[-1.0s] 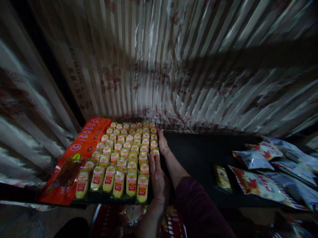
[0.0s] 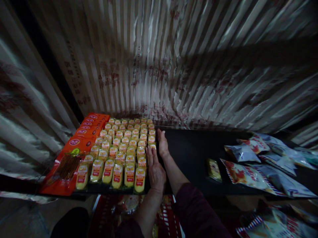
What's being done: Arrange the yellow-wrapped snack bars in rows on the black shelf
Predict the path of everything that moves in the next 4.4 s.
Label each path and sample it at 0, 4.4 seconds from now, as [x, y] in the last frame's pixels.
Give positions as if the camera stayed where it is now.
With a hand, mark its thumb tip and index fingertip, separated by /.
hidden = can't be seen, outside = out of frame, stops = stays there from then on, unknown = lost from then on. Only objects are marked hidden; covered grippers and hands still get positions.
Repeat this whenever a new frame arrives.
left hand: [155, 163]/[154, 148] outside/[149, 224]
right hand: [164, 131]/[158, 128] [151, 237]/[151, 226]

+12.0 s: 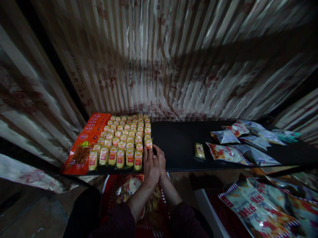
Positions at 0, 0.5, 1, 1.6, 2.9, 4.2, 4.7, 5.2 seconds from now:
yellow-wrapped snack bar: [149, 145] [149, 144] [149, 143] [149, 143] [148, 137] [149, 134] stops
right hand: [154, 154]/[152, 146] [150, 147]/[152, 140] unknown

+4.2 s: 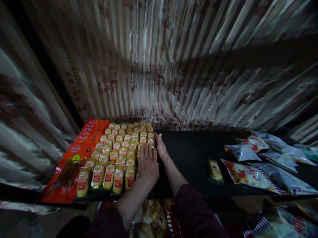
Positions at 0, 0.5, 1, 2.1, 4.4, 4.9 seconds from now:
yellow-wrapped snack bar: [151, 144] [152, 144] [152, 144] [149, 154] stops
left hand: [157, 161]/[154, 149] [159, 161]/[155, 147] [159, 160]/[155, 147] [168, 176]/[163, 163] unknown
right hand: [160, 133]/[153, 132] [161, 129]/[155, 129] [159, 127]/[152, 127] [168, 142]/[161, 138] [152, 235]/[152, 217] [155, 223]/[154, 211]

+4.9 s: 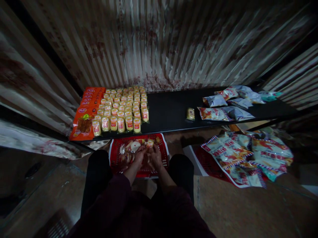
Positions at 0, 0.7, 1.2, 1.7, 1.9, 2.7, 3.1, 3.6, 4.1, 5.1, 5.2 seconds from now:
yellow-wrapped snack bar: [150, 144] [152, 146] [153, 140] [152, 134] [151, 134] [152, 133] [152, 134] [153, 135] [156, 135] [153, 131] [153, 130]
left hand: [147, 150]/[146, 146] [149, 153]/[149, 147] [150, 145]/[152, 139] [151, 139]/[151, 134] [150, 139]/[151, 135] [153, 140]/[152, 136] [151, 140]/[151, 138] [153, 139]/[154, 139] [155, 140]/[156, 135] [152, 142]/[153, 135] [151, 142]/[152, 134]
right hand: [150, 147]/[150, 144] [153, 151]/[151, 145] [156, 147]/[155, 138] [156, 142]/[154, 134] [155, 142]/[154, 134] [156, 142]/[155, 136] [155, 144]/[154, 137] [157, 143]/[156, 136] [162, 143]/[158, 136] [157, 138]/[157, 133] [156, 137]/[155, 133]

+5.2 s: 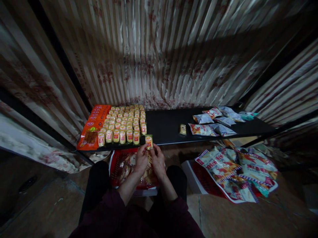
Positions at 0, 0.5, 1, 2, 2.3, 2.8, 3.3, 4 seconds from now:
yellow-wrapped snack bar: [149, 141] [146, 136] [145, 133] stops
left hand: [148, 152]/[149, 145] [147, 147]/[149, 139] [147, 141]/[147, 137] [148, 142]/[146, 137] [147, 146]/[148, 136] [145, 145]/[148, 135] [144, 147]/[148, 137] [144, 148]/[148, 137]
right hand: [152, 148]/[151, 144] [149, 141]/[148, 138] [147, 139]/[147, 136] [150, 134]/[149, 132] [150, 129]/[148, 127] [148, 128]/[145, 126] [149, 123]/[146, 123] [150, 126]/[148, 125]

